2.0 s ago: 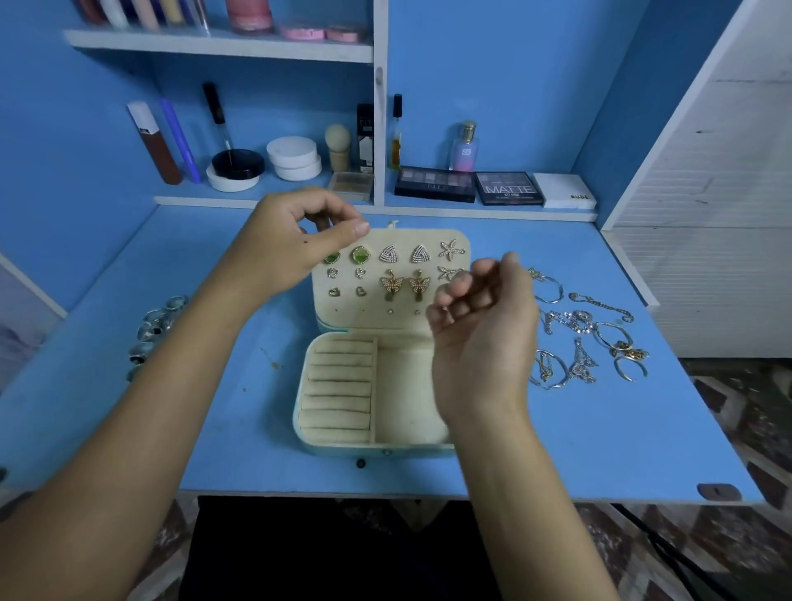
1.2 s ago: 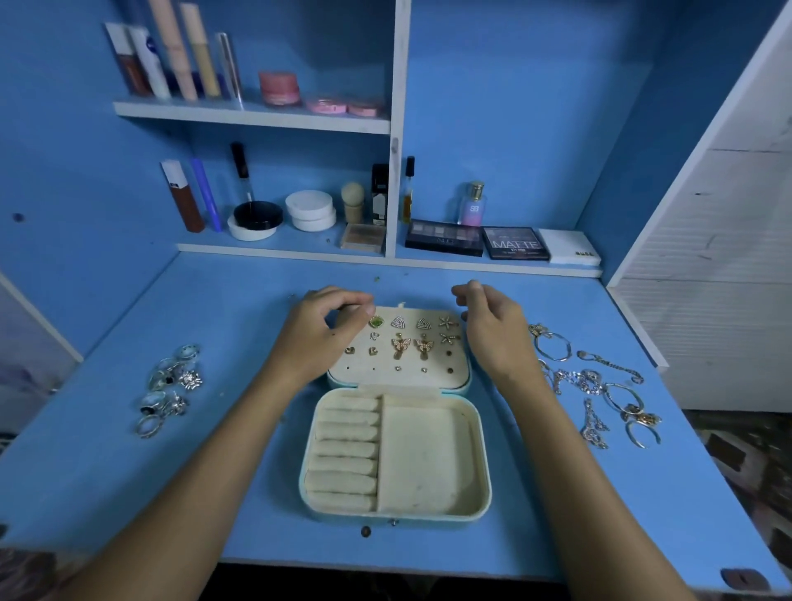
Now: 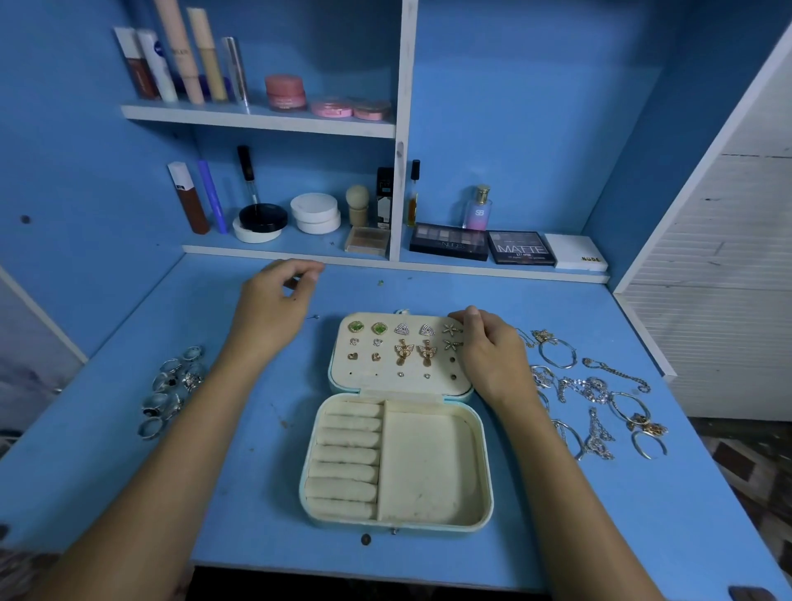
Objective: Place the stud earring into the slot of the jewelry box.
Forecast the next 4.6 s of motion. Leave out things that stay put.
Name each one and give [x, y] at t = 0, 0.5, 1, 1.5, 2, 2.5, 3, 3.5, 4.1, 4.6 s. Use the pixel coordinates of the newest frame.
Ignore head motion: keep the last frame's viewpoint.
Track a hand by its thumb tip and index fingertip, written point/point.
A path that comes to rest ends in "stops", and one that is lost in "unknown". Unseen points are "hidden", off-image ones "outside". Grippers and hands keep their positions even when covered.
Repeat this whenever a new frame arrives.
tiny silver stud earring: hidden [321, 320] [317, 311] [346, 326] [369, 366] [374, 373] [374, 374] hidden hidden hidden
left hand: [310, 271]/[323, 266] [321, 319]/[317, 310] [314, 311]/[317, 309] [343, 331]/[347, 323] [363, 372]/[369, 363] [367, 374]/[374, 368] [357, 342]/[359, 309] [375, 359]/[352, 297] [374, 365]/[359, 307] [374, 366]/[357, 307]
right hand: [473, 307]/[448, 316] [475, 305]/[449, 316] [474, 306]/[450, 315] [475, 305]/[450, 316] [475, 306]/[450, 315] [475, 305]/[450, 315] [476, 304]/[449, 314] [482, 301]/[448, 313] [470, 297]/[448, 314] [413, 274]/[408, 282]

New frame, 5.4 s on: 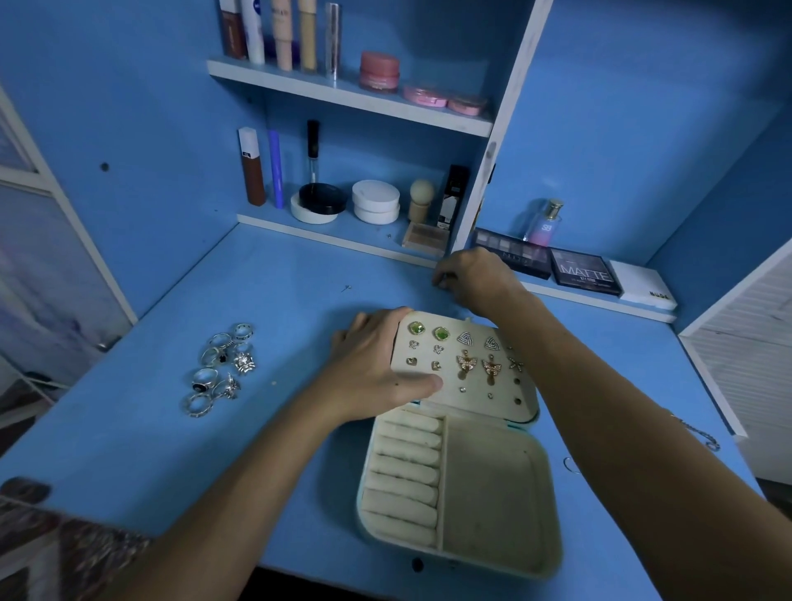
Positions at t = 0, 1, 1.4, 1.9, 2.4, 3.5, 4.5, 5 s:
tiny earring back: [437, 284] [514, 306] [533, 301] [541, 335] [467, 363] [441, 393] [441, 393] [439, 400]
left hand: [439, 379]/[419, 311] [440, 380]/[423, 292] [439, 382]/[419, 286] [431, 420]/[434, 340] [425, 414]/[428, 363] [404, 398]/[400, 403] [408, 405]/[400, 401] [410, 401]/[400, 402]
right hand: [448, 282]/[436, 285] [518, 298]/[508, 296] [536, 292]/[529, 294] [542, 330]/[535, 333] [472, 361]/[467, 368] [441, 389]/[435, 394] [443, 388]/[438, 393] [439, 397]/[432, 398]

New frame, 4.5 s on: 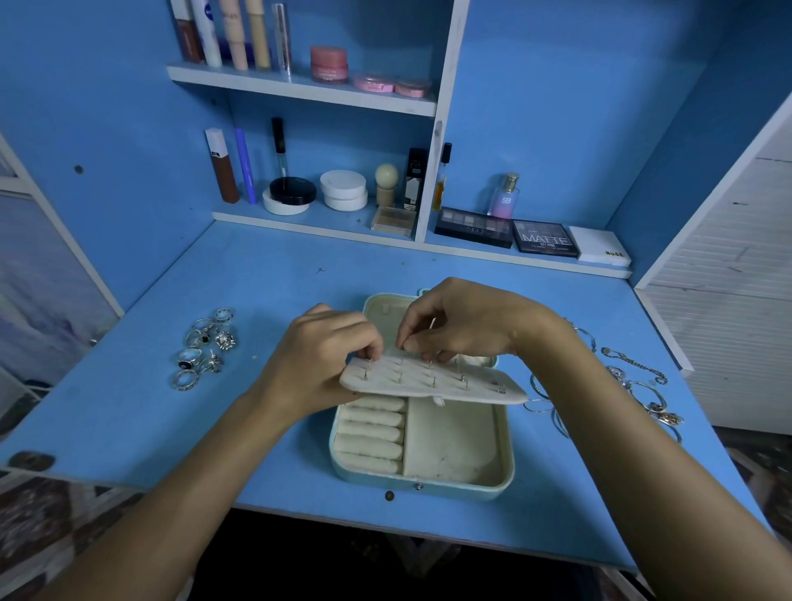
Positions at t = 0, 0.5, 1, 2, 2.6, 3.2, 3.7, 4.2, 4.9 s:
left hand: [375, 363]/[367, 359] [375, 356]/[367, 359] [376, 359]/[366, 360] [388, 367]/[379, 333] [408, 349]/[379, 291] [405, 326]/[388, 285] [367, 292]/[374, 297] [324, 270]/[315, 257] [321, 265]/[322, 270]
right hand: [406, 344]/[401, 349] [402, 352]/[396, 354] [403, 349]/[398, 357] [475, 282]/[465, 289] [499, 288]/[493, 319] [508, 292]/[491, 309] [495, 298]/[483, 312] stops

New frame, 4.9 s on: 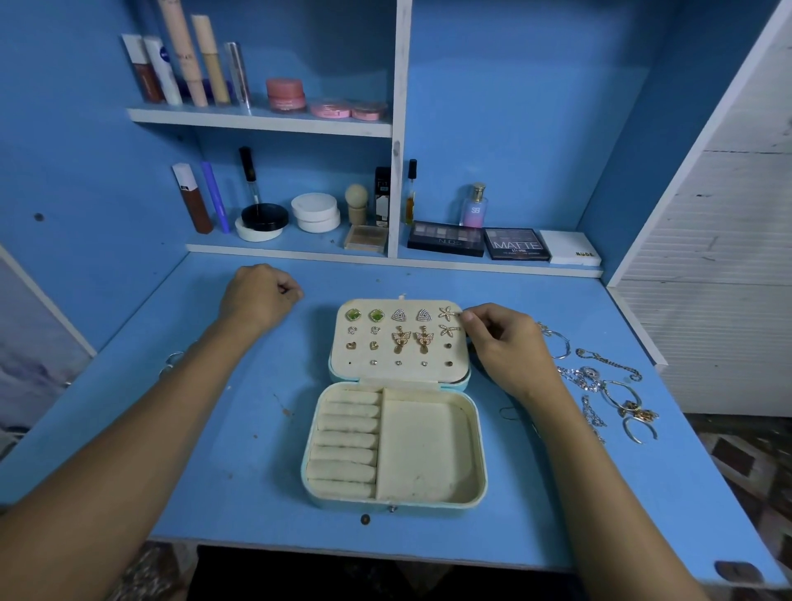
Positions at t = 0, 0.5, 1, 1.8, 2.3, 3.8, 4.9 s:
tiny silver stud earring: [299, 295] [314, 299] [339, 345] [349, 359] [347, 361] hidden hidden
left hand: [294, 289]/[296, 293] [309, 299]/[314, 298] [333, 353]/[340, 346] [344, 363]/[349, 351] [347, 350]/[352, 322] [345, 356]/[347, 323] [346, 357]/[347, 320]
right hand: [465, 311]/[457, 322] [466, 312]/[457, 322] [466, 312]/[457, 321] [466, 312]/[457, 321] [469, 312]/[460, 322] [403, 270]/[400, 273] [397, 271]/[394, 276]

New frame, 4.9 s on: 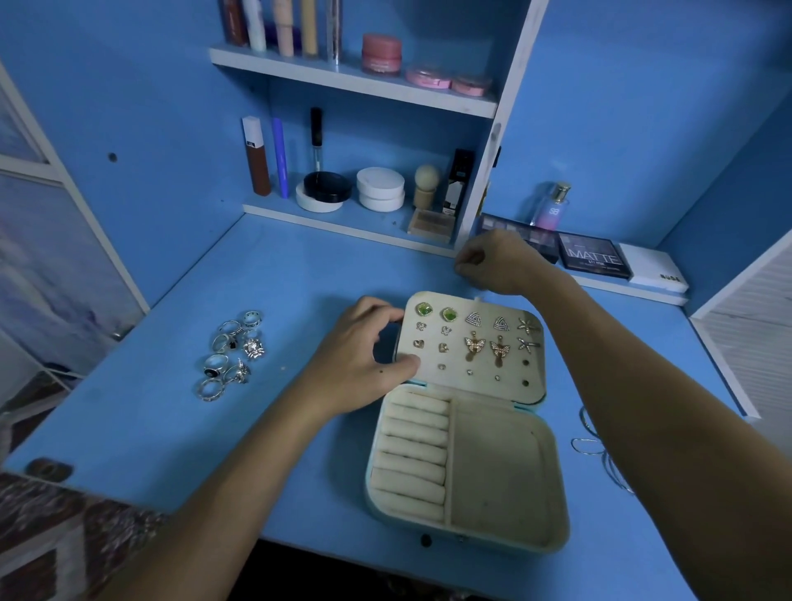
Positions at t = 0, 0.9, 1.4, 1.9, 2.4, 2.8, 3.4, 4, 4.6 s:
mint jewelry box with hinged cream earring panel: [470, 410] [470, 407] [472, 417] [471, 427] [470, 426] [476, 433] stops
tiny earring back: [458, 268] [535, 286] [531, 293] [486, 315] [431, 337] [414, 362] [414, 366] [413, 373] [412, 375]
left hand: [415, 358]/[414, 315] [420, 362]/[418, 319] [416, 369]/[414, 335] [408, 406]/[408, 361] [407, 402]/[403, 366] [423, 405]/[396, 376] stops
right hand: [464, 267]/[459, 271] [540, 289]/[533, 292] [539, 292]/[531, 291] [495, 315]/[486, 314] [443, 343]/[431, 332] [425, 363]/[412, 337] [419, 365]/[412, 343] [420, 374]/[408, 352] [420, 373]/[401, 349]

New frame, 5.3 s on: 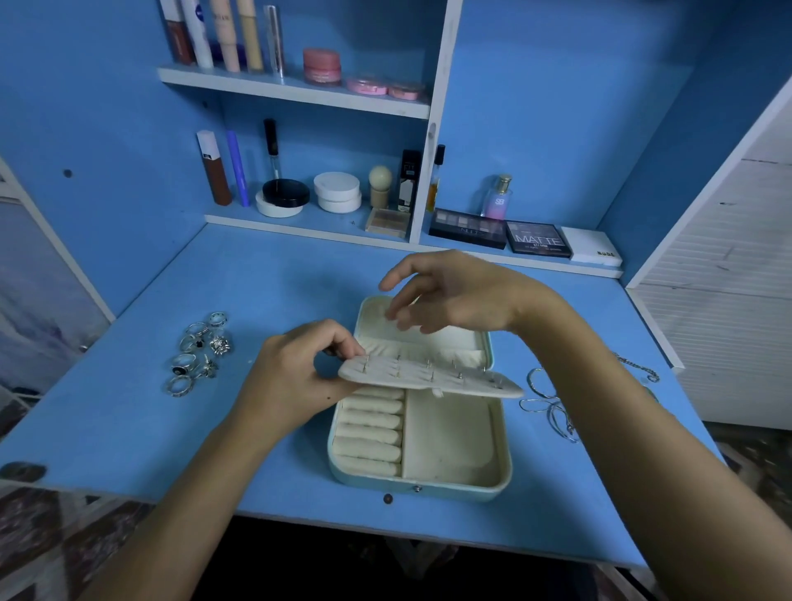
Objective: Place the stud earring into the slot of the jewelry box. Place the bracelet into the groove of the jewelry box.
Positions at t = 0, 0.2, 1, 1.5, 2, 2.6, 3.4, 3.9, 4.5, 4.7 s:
mint jewelry box with hinged cream earring panel: [423, 394] [422, 394] [420, 389] [419, 376] [417, 383] [415, 387] stops
left hand: [371, 369]/[352, 356] [372, 371]/[351, 358] [368, 358]/[350, 347] [380, 349]/[359, 320] [362, 324]/[364, 318] [362, 322]/[363, 320] [527, 317]/[525, 314] [580, 344]/[579, 336] [569, 345]/[570, 351] [567, 345]/[567, 349]
right hand: [407, 320]/[387, 296] [464, 299]/[456, 294] [502, 372]/[505, 368] [495, 342]/[498, 336] [494, 341]/[486, 340] [493, 340]/[484, 337] [597, 371]/[590, 374] [592, 409]/[584, 413] [586, 409]/[594, 415] [590, 414]/[620, 429]

